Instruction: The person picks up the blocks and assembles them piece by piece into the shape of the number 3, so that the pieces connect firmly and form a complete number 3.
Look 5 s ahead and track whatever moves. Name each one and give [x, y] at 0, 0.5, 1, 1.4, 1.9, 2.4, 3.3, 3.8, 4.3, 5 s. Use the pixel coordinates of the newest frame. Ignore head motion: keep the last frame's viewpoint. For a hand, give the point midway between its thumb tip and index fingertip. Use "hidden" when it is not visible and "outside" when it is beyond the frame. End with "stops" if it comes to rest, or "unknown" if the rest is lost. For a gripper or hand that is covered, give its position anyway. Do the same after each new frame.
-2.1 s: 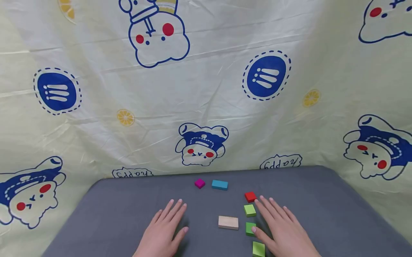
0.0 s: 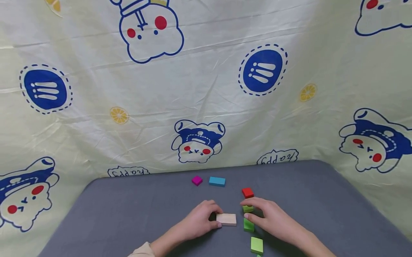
plain wooden rectangular block: [227, 219] [221, 217] [207, 220] [201, 223] stops
green square block: [249, 225] [249, 225] [249, 225] [249, 225] [249, 225] [249, 225] [248, 223] [237, 221] [226, 218] [216, 220]
left hand: [229, 219] [224, 216] [212, 220] [206, 223] stops
right hand: [247, 208] [249, 207] [250, 208] [250, 209] [254, 219] [255, 225] [254, 223] [242, 221] [231, 218] [222, 220]

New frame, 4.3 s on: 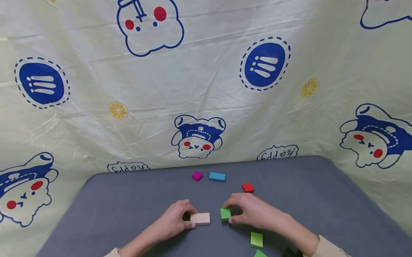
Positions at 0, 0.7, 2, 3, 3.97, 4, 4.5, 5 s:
green square block: [226, 214] [216, 216] stops
right hand: [232, 214] [222, 216] [221, 218] [222, 209] [246, 202] [247, 201] [253, 199] [254, 200]

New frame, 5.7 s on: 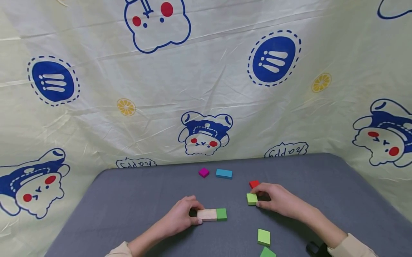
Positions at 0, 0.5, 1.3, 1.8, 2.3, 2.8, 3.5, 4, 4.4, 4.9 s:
light green square block: [252, 199] [246, 200] [231, 200] [226, 201] [223, 203] stops
right hand: [259, 199] [254, 199] [240, 198] [235, 199] [231, 202] stops

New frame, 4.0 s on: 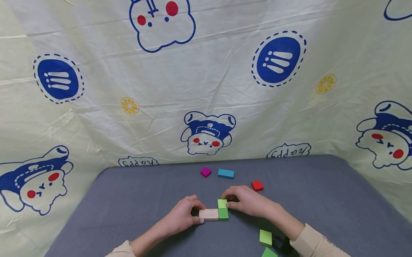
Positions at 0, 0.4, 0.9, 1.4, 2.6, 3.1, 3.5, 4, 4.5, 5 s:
right hand: [230, 202] [230, 202] [233, 201] [237, 209] [256, 218] [265, 227] [270, 234] [271, 237] stops

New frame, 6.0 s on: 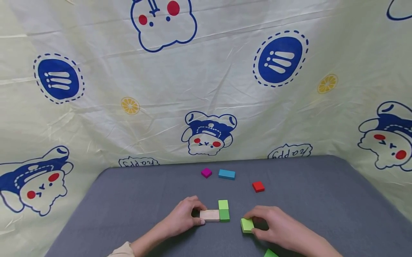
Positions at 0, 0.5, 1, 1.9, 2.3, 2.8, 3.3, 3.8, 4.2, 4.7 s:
light green square block: [247, 226] [237, 224] [232, 229] [229, 228] [228, 228] stops
right hand: [253, 225] [243, 223] [238, 228] [236, 228] stops

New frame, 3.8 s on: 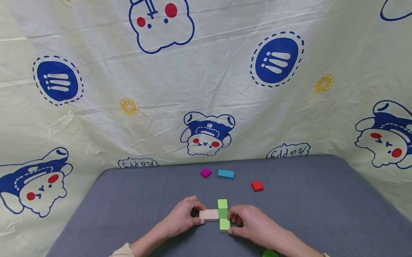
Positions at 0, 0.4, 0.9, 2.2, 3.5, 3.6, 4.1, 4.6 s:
green square block: [270, 253] [270, 253] [270, 253] hidden [270, 254] [270, 254] [265, 252] [250, 246]
right hand: [234, 225] [234, 224] [234, 225] [260, 243] [274, 255] [276, 255] [271, 255] [257, 245]

